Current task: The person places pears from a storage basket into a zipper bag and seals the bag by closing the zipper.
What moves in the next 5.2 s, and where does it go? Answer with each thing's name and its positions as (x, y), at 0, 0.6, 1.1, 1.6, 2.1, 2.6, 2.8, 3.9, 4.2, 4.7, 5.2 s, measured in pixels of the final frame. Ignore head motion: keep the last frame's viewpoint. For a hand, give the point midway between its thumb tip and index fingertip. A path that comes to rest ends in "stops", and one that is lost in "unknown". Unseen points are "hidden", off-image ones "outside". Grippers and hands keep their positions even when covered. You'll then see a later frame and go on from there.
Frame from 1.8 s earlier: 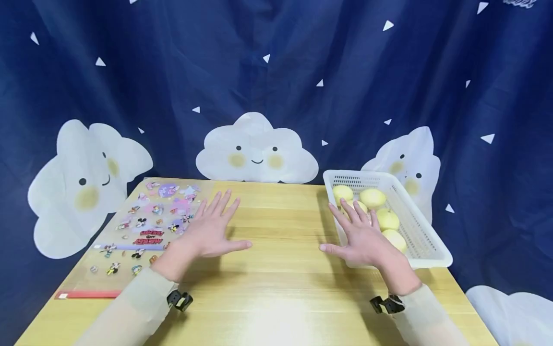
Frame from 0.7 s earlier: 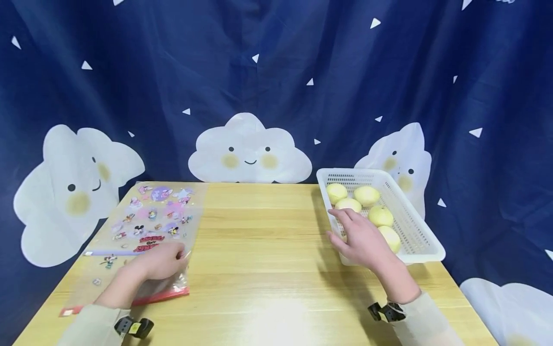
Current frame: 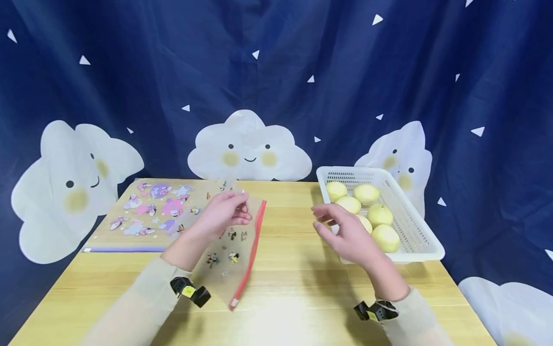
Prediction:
clear cartoon-print bag with red zipper: (223, 248) (250, 231) (259, 236) (259, 236) (260, 230) (256, 225) (261, 220) (255, 221) stops
left hand: (245, 201) (255, 177) (280, 199) (279, 206) (275, 201) (259, 185) (250, 185) stops
right hand: (312, 219) (283, 236) (286, 220) (281, 216) (278, 209) (288, 206) (305, 202) (317, 192) (349, 181) (371, 200) (371, 214)

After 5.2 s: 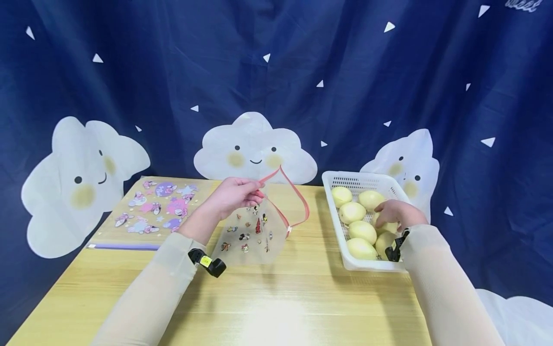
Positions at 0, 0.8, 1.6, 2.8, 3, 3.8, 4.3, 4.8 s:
yellow pear: (386, 222) (384, 206) (353, 176) (292, 195) (290, 200) (285, 203) (268, 230) (266, 230)
right hand: (376, 220) (384, 199) (359, 168) (291, 189) (287, 194) (283, 201) (298, 194) (342, 181)

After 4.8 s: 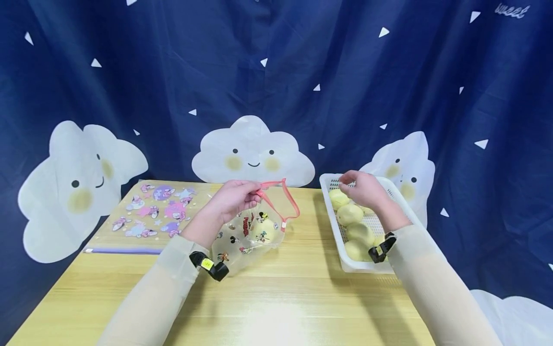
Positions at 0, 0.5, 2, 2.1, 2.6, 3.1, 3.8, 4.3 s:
yellow pear: (359, 235) (359, 235) (362, 231) (363, 229) (356, 199) (340, 186) (308, 196) (292, 207)
right hand: (339, 183) (356, 194) (361, 232) (361, 230) (357, 196) (341, 183) (310, 195) (293, 203)

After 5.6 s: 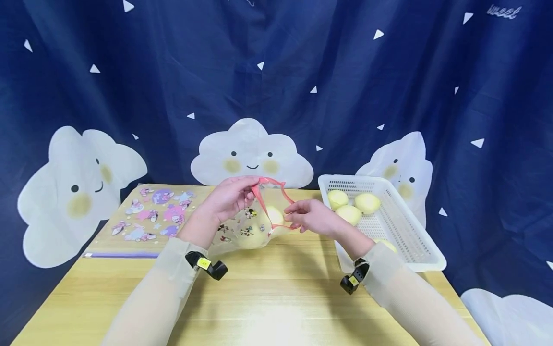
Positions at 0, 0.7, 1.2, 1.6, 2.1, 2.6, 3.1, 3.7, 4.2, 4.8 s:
yellow pear: (252, 235) (246, 238) (243, 241) (240, 243) (241, 241) (240, 241) (241, 240) (255, 244) stops
yellow pear: (271, 218) (268, 223) (262, 225) (259, 227) (261, 227) (260, 227) (262, 225) (273, 223) (270, 224) (272, 227)
yellow pear: (348, 214) (348, 214) (348, 214) (348, 214) (347, 219) (347, 221) (354, 212) (348, 197) (317, 192) (289, 198)
right hand: (285, 216) (332, 191) (347, 196) (348, 204) (349, 213) (349, 222) (355, 212) (347, 196) (318, 190) (289, 194)

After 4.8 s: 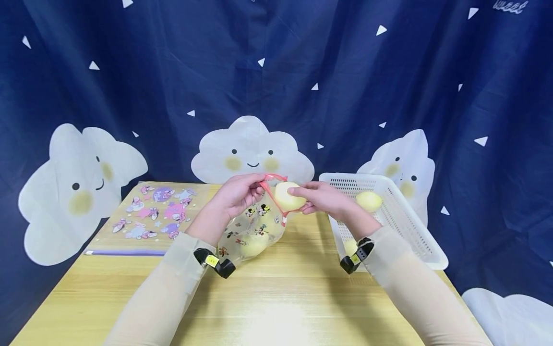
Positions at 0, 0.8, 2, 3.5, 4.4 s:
clear cartoon-print bag with red zipper: (257, 221) (256, 222) (257, 219) (262, 227) (268, 226)
yellow pear: (253, 244) (244, 244) (268, 237) (272, 248) (269, 252)
yellow pear: (272, 226) (265, 234) (270, 215) (278, 222) (284, 230)
yellow pear: (289, 196) (277, 209) (250, 215) (255, 222) (260, 223)
yellow pear: (339, 204) (339, 204) (339, 204) (352, 211) (310, 176)
left hand: (265, 177) (266, 178) (245, 177) (256, 180) (260, 173)
right hand: (290, 193) (307, 186) (344, 190) (351, 205) (319, 172)

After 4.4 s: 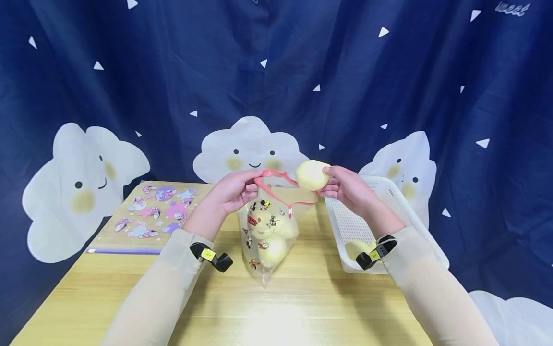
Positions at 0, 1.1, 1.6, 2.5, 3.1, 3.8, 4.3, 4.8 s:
yellow pear: (270, 252) (266, 250) (264, 252) (263, 251) (263, 252) (264, 248) (288, 254) (291, 256)
yellow pear: (261, 223) (259, 220) (258, 223) (257, 223) (257, 223) (251, 223) (260, 237) (259, 240)
yellow pear: (312, 176) (282, 203) (266, 210) (265, 211) (264, 211) (255, 208) (263, 228) (263, 231)
left hand: (262, 173) (265, 166) (264, 165) (261, 165) (263, 165) (250, 159) (251, 186) (237, 186)
right hand: (321, 173) (309, 182) (323, 182) (297, 215) (280, 217) (301, 191) (309, 183) (310, 188)

